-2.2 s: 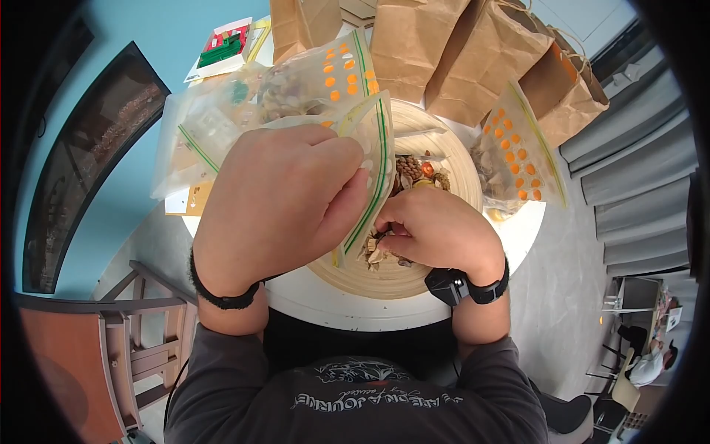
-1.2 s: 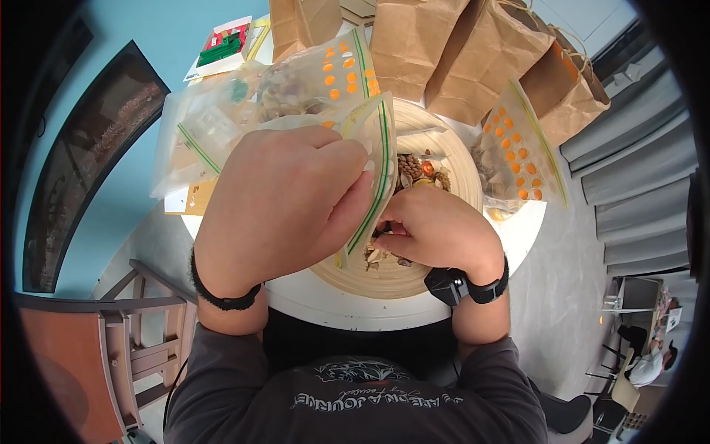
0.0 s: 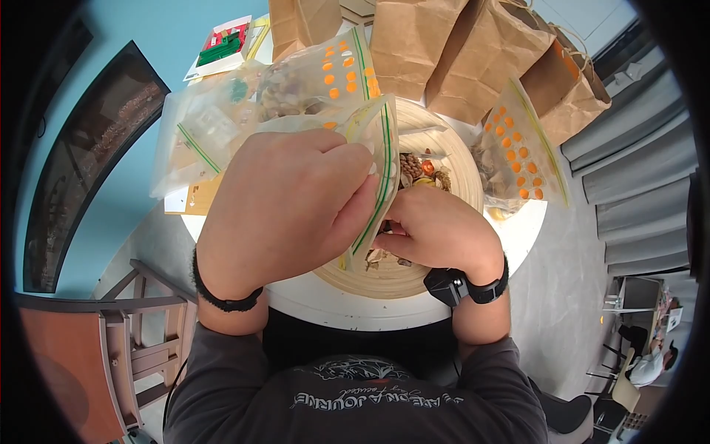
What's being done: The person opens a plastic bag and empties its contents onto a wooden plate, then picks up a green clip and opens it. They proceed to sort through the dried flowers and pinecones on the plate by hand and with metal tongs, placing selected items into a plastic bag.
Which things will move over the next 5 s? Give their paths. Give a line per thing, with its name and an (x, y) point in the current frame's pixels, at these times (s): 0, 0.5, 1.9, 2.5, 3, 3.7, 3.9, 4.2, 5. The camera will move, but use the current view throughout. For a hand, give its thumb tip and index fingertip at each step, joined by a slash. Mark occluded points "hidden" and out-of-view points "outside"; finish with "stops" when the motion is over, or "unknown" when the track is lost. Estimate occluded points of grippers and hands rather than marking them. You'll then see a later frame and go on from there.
clear zip bag with green seal and dots: (373, 175) (375, 175) (374, 175) (369, 173) (369, 173) (370, 172) (370, 172) (367, 170) (361, 168)
left hand: (355, 181)/(344, 179) (358, 182)/(347, 180) (352, 180)/(345, 178) (342, 174)/(340, 172) unknown

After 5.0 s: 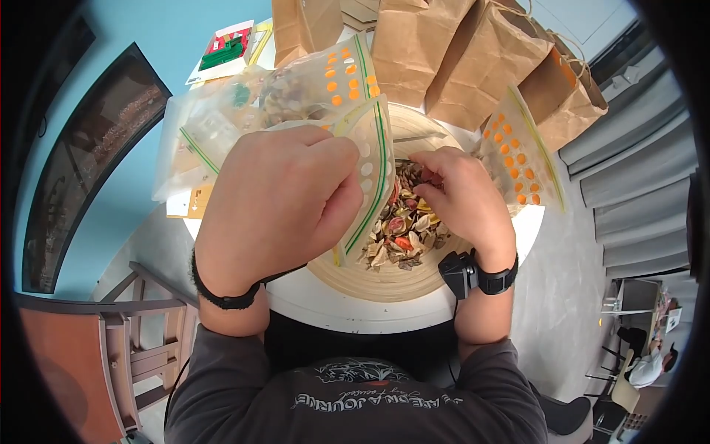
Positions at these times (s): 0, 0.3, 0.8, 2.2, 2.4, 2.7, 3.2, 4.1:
small brown pinecone: (408, 174) (423, 182) (421, 167) hidden hidden hidden hidden hidden
curled yellow dried petal: (426, 195) (426, 195) (426, 195) (426, 195) (428, 194) (433, 141) hidden hidden
right hand: (422, 187)/(414, 163) (425, 190)/(424, 171) (425, 181)/(423, 152) (444, 206)/(439, 201) (440, 194)/(436, 189) (431, 157)/(437, 145) (449, 204)/(442, 200) (452, 208)/(451, 206)

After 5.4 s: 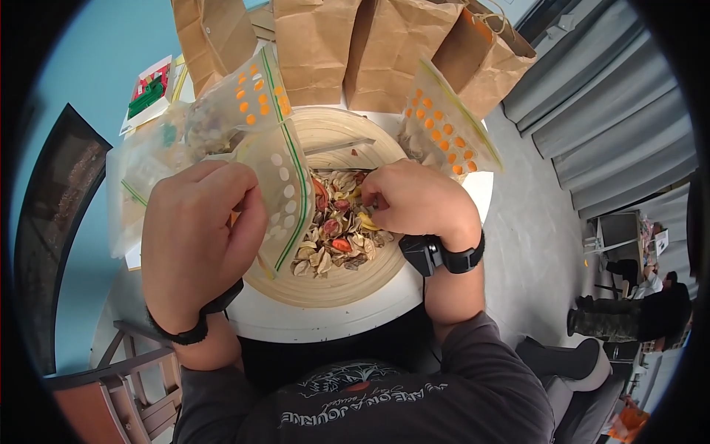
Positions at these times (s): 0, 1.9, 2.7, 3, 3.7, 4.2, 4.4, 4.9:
large orange dried pod: (319, 194) (319, 194) (319, 194) (319, 194) (319, 194) (327, 178) (336, 122) (262, 209)
right hand: (381, 213)/(376, 201) (329, 209)/(322, 194) (323, 216)/(321, 201) (330, 200)/(331, 190) (342, 201)/(338, 191) (346, 178)/(347, 172) (351, 132)/(355, 130) (369, 189)/(356, 180)

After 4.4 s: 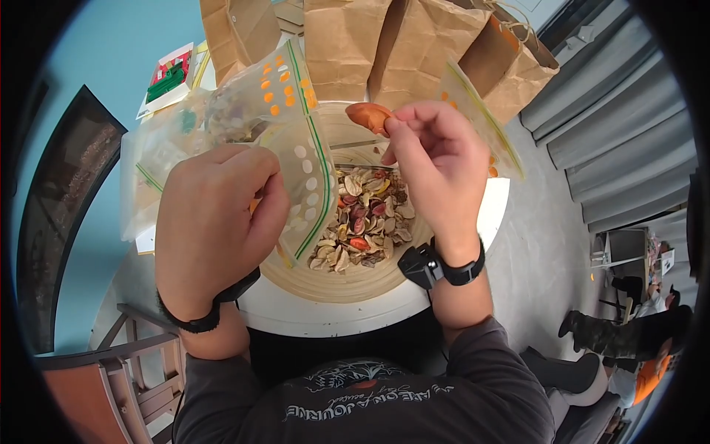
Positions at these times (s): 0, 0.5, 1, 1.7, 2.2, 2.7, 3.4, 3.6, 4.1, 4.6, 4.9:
clear zip bag with green seal and dots: (294, 183) (293, 185) (294, 184) (289, 182) (242, 157) (282, 169) (282, 171) (268, 162) (260, 160) (265, 162) (267, 163)
large orange dried pod: (371, 118) (291, 199) (293, 199) (287, 197) (264, 176) (278, 189) (277, 191) (275, 181) (268, 184) stops
rounded yellow dried petal: hidden hidden hidden hidden (306, 202) (306, 202) (306, 202) (306, 202) (306, 202) (320, 222) (337, 170)
beige dried petal: hidden hidden hidden hidden hidden (370, 129) (301, 176) (278, 193) hidden hidden hidden
left hand: (270, 182)/(259, 186) (271, 186)/(260, 188) (272, 187)/(260, 187) (266, 179)/(252, 184) (176, 130)/(178, 137) (243, 154)/(239, 158) (248, 159)/(242, 165) (223, 148)/(220, 152) (202, 137)/(200, 142) (214, 140)/(213, 148) (219, 142)/(219, 152)
right hand: (381, 129)/(385, 128) (390, 187)/(378, 177) (390, 165)/(386, 152) (389, 136)/(400, 111) (359, 189)/(352, 181) (377, 146)/(375, 141) (353, 156)/(357, 131) (357, 171)/(351, 156) (337, 212)/(316, 196) (334, 220)/(320, 208) (346, 181)/(338, 166)

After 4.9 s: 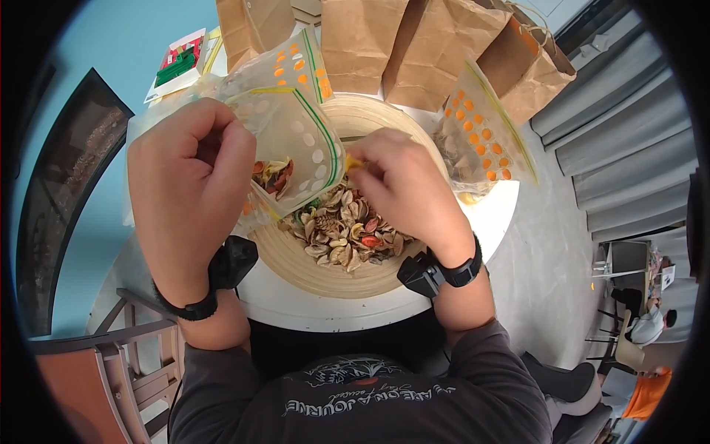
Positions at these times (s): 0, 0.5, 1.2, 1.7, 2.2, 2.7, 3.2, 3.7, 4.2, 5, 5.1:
clear zip bag with green seal and dots: (280, 151) (289, 160) (276, 152) (277, 153) (273, 152) (260, 151) (261, 152) (269, 154) (271, 155) (283, 164) (283, 164)
large orange dried pod: (284, 175) (283, 184) (280, 175) (280, 175) (278, 176) (270, 172) (270, 175) (276, 177) stops
rounded yellow dried petal: (352, 162) (348, 163) (262, 172) (260, 172) (256, 175) (246, 174) (245, 178) (252, 177) (253, 177) hidden hidden
left hand: (231, 126)/(230, 137) (254, 139)/(249, 152) (228, 126)/(225, 137) (231, 123)/(227, 139) (226, 125)/(223, 139) (196, 120)/(194, 131) (203, 122)/(202, 132) (220, 123)/(217, 137) (221, 123)/(219, 139) (252, 140)/(245, 159) (249, 140)/(244, 159)
right hand: (358, 175)/(351, 159) (349, 162)/(361, 143) (351, 194)/(351, 178) (353, 207)/(341, 186) (367, 156)/(371, 152) (334, 213)/(305, 193) (335, 217)/(318, 198) (349, 210)/(340, 201) (358, 182)/(350, 171) (354, 152)/(344, 124) (398, 129)/(404, 95)

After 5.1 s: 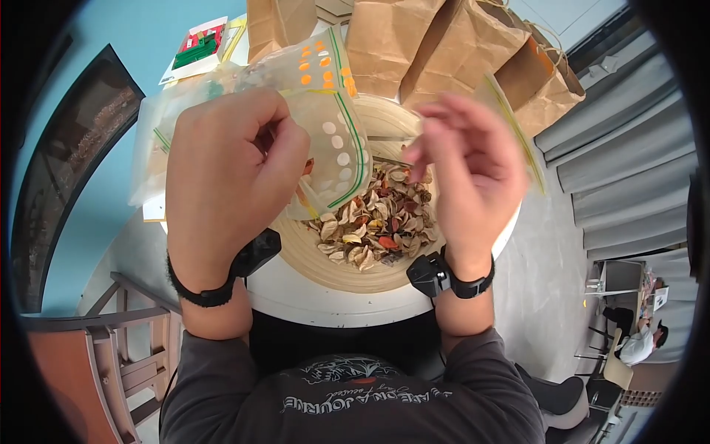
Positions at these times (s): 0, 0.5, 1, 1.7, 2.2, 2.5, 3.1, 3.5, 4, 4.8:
clear zip bag with green seal and dots: (317, 152) (316, 149) (314, 147) (316, 147) (318, 148) (319, 148) (323, 151) (324, 152) (283, 131) (308, 139)
large orange dried pod: (308, 166) (307, 168) (311, 166) (311, 165) (313, 165) (314, 165) (323, 172) (320, 172) (303, 159) (314, 167)
pale cream dried husk: hidden hidden hidden hidden (375, 206) (383, 181) (355, 171) (328, 162) (289, 150) (299, 157)
right hand: (428, 131)/(437, 101) (399, 171)/(392, 157) (379, 209)/(372, 191) (378, 207)/(372, 186) (384, 202)/(379, 193) (396, 172)/(391, 160) (376, 163)/(371, 135) (408, 140)/(411, 102) (395, 188)/(385, 182) (388, 195)/(374, 183)

